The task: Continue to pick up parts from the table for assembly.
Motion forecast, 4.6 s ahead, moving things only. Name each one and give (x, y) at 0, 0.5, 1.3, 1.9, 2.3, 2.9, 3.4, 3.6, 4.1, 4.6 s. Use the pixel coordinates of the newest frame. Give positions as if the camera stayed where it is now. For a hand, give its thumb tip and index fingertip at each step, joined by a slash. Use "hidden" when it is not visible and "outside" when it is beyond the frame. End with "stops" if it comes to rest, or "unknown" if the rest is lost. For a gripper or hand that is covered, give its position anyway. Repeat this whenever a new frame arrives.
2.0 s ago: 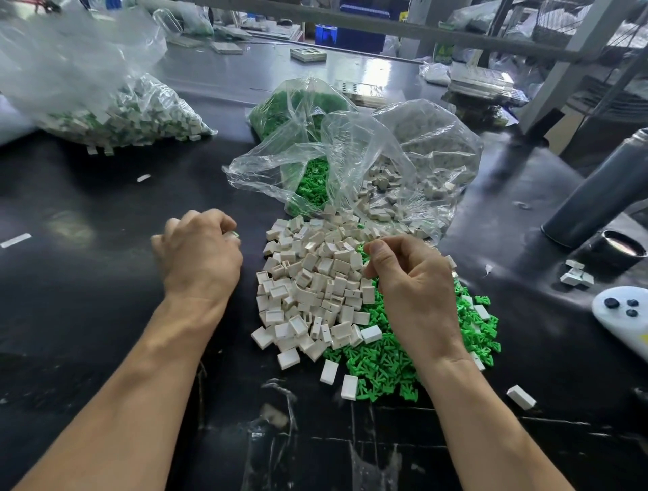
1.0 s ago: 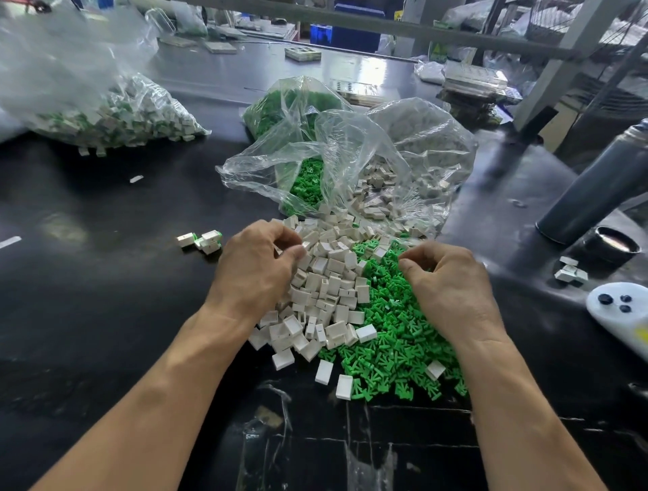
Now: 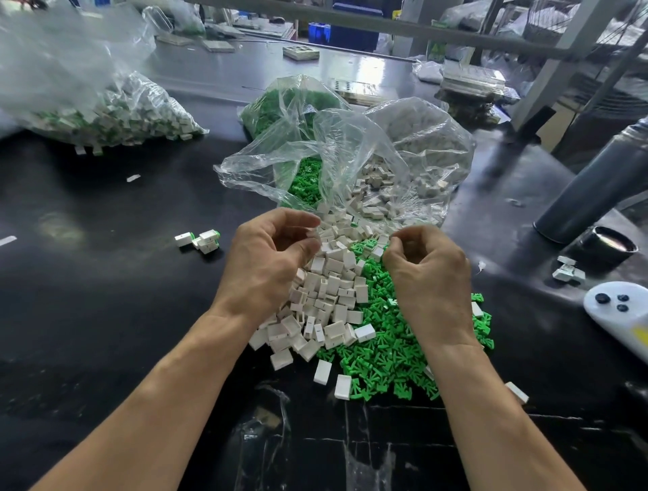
white plastic housing: (313, 234) (329, 228) (341, 237) (337, 239) (337, 245) (341, 254) (343, 247) stops
green plastic clip: hidden (360, 233) (352, 240) (350, 241) (347, 246) hidden hidden hidden hidden hidden
left hand: (321, 243)/(320, 223) (325, 226)/(328, 216) (339, 233)/(342, 241) (340, 245)/(340, 238) (341, 251)/(344, 243) (338, 260)/(345, 252) (342, 255)/(346, 248) (344, 249)/(346, 241) (344, 256)/(346, 248) (346, 252)/(349, 246)
right hand: (392, 239)/(391, 238) (358, 241)/(360, 222) (350, 250)/(351, 238) (355, 246)/(355, 234) (349, 253)/(349, 248) (349, 261)/(348, 256) (352, 256)/(349, 253) (353, 250)/(350, 248) (352, 256)/(352, 256) (351, 253)/(350, 251)

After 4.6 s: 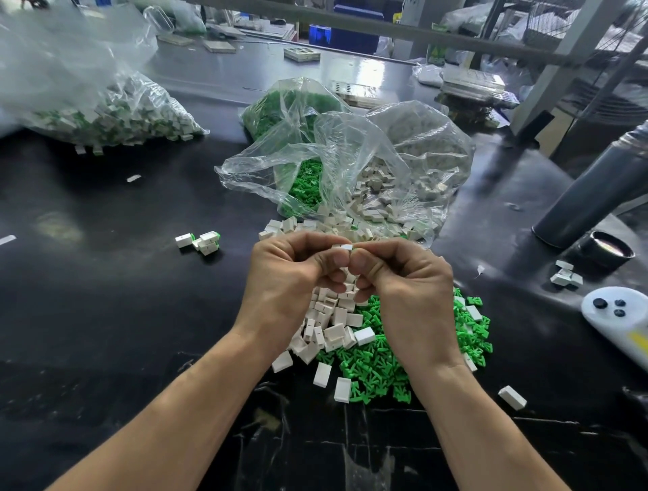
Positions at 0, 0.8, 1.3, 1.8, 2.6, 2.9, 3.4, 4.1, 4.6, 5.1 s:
white plastic housing: (345, 248) (352, 245) (378, 262) (381, 261) (377, 259) (377, 259) (376, 261) (355, 241) (350, 243) (309, 235)
green plastic clip: hidden (362, 246) (387, 262) (387, 262) hidden hidden hidden (363, 241) (356, 242) hidden
left hand: (347, 256)/(350, 249) (353, 250)/(351, 242) (384, 271)/(380, 261) (386, 266)/(383, 260) (382, 264)/(381, 259) (384, 263)/(381, 258) (382, 265)/(380, 260) (363, 246)/(355, 241) (357, 247)/(353, 242) (316, 238)/(317, 231)
right hand: (352, 256)/(351, 254) (382, 226)/(344, 257) (391, 233)/(352, 268) (389, 239)/(350, 264) (389, 239)/(351, 267) (388, 240)/(347, 264) (387, 242)/(355, 281) (393, 225)/(363, 249) (363, 241)/(361, 241) (369, 243)/(367, 245)

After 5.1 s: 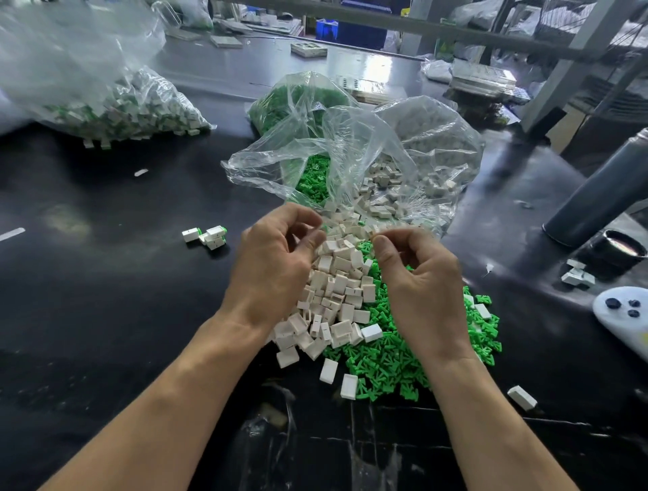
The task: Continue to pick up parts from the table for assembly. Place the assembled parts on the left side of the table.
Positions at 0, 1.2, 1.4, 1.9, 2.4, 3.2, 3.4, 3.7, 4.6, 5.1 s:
white plastic housing: (317, 230) (235, 222) (224, 221) stops
white plastic housing: hidden hidden hidden (274, 242) (301, 225) (341, 226) (343, 228) (350, 230) stops
left hand: (324, 233)/(324, 227) (266, 228)/(256, 235) (280, 233)/(270, 248) (279, 238)/(275, 248) (306, 231)/(304, 227) (343, 235)/(340, 216) (346, 233)/(343, 218) (354, 235)/(347, 222) (345, 233)/(345, 237) (345, 233)/(348, 244)
right hand: (377, 239)/(375, 240) (412, 247)/(409, 248) (407, 257)/(404, 257) (385, 267)/(390, 268) (393, 249)/(395, 251) (367, 246)/(368, 237) stops

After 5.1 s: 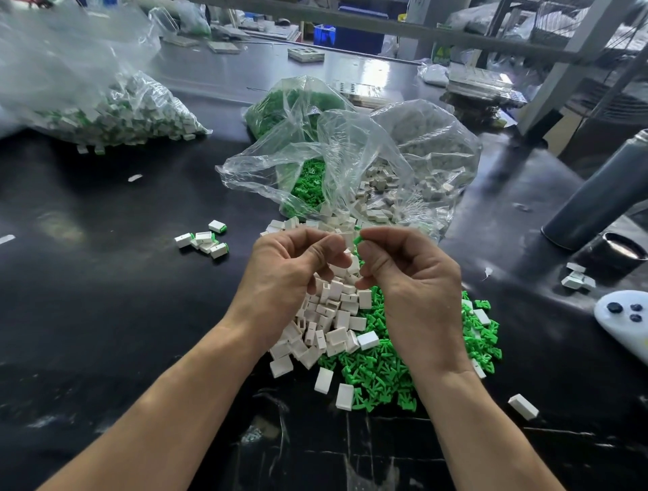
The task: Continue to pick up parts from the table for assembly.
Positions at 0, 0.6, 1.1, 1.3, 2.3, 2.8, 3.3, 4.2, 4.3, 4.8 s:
white plastic housing: (344, 239) (345, 237) (348, 246) (346, 248) (339, 247) (341, 246) (346, 251) (372, 265) (372, 264) (377, 264)
green plastic clip: (357, 240) (354, 244) (360, 249) (358, 250) (350, 251) (353, 250) (355, 249) (387, 265) stops
left hand: (339, 238)/(343, 249) (343, 241)/(343, 242) (344, 249)/(344, 250) (344, 253)/(346, 245) (339, 256)/(346, 247) (341, 257)/(349, 244) (347, 261)/(354, 248) (380, 275)/(380, 258) (381, 274)/(380, 256) (387, 275)/(384, 255)
right hand: (361, 249)/(362, 237) (356, 253)/(358, 240) (355, 257)/(365, 230) (355, 261)/(363, 233) (349, 259)/(351, 255) (353, 256)/(353, 254) (363, 255)/(357, 241) (396, 225)/(344, 264) (394, 225)/(337, 253) (392, 227)/(349, 269)

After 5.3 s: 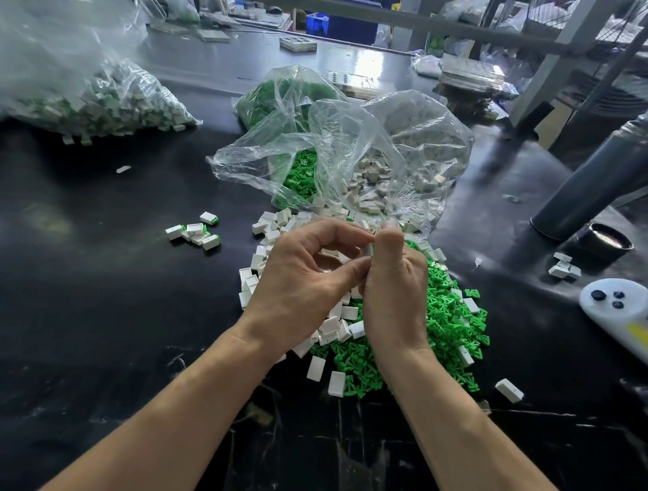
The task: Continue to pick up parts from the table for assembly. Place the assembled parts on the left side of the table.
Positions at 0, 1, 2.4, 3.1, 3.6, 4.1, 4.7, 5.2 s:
white plastic housing: (367, 250) (366, 253) (364, 245) (347, 233) (286, 227) (223, 237) (215, 239) (207, 241)
green plastic clip: (373, 249) hidden hidden (359, 233) (295, 220) (230, 239) (223, 239) (216, 239)
left hand: (373, 261)/(372, 242) (372, 268)/(374, 251) (369, 256)/(369, 241) (356, 246)/(353, 230) (299, 232)/(296, 220) (223, 232)/(225, 227) (280, 227)/(276, 226) (341, 285)/(346, 272)
right hand: (385, 213)/(344, 270) (375, 235)/(329, 241) (376, 225)/(329, 244) (381, 212)/(356, 250) (380, 228)/(378, 245) (389, 258)/(389, 260) (358, 261)/(364, 258) (380, 238)/(381, 238)

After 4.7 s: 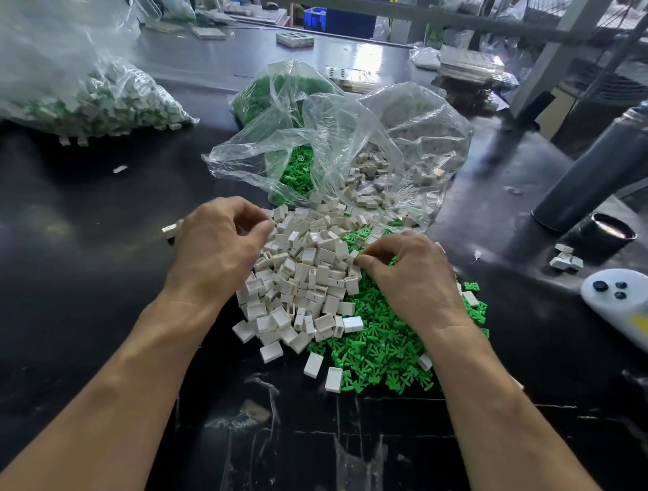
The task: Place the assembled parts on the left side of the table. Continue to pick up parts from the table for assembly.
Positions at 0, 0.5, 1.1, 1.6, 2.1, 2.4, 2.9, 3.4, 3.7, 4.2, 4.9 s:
white plastic housing: hidden (330, 272) (333, 235) (332, 235) (323, 219) (330, 224) (331, 227) (331, 229) (331, 229) (335, 228) (337, 234)
green plastic clip: hidden (369, 242) (354, 229) (353, 225) (365, 222) (356, 225) (359, 220) (345, 227) (342, 227) (344, 228) (343, 235)
left hand: (273, 222)/(270, 221) (335, 280)/(341, 266) (333, 244)/(342, 226) (332, 243)/(346, 221) (321, 223)/(323, 211) (325, 228)/(329, 216) (325, 235)/(333, 219) (323, 235)/(333, 221) (325, 236)/(333, 221) (332, 236)/(337, 222) (335, 238)/(338, 225)
right hand: (354, 255)/(360, 252) (374, 231)/(376, 231) (361, 232)/(361, 212) (353, 237)/(353, 214) (360, 230)/(365, 221) (356, 233)/(360, 225) (362, 227)/(366, 217) (352, 232)/(350, 224) (351, 232)/(348, 224) (348, 233)/(350, 225) (347, 243)/(346, 237)

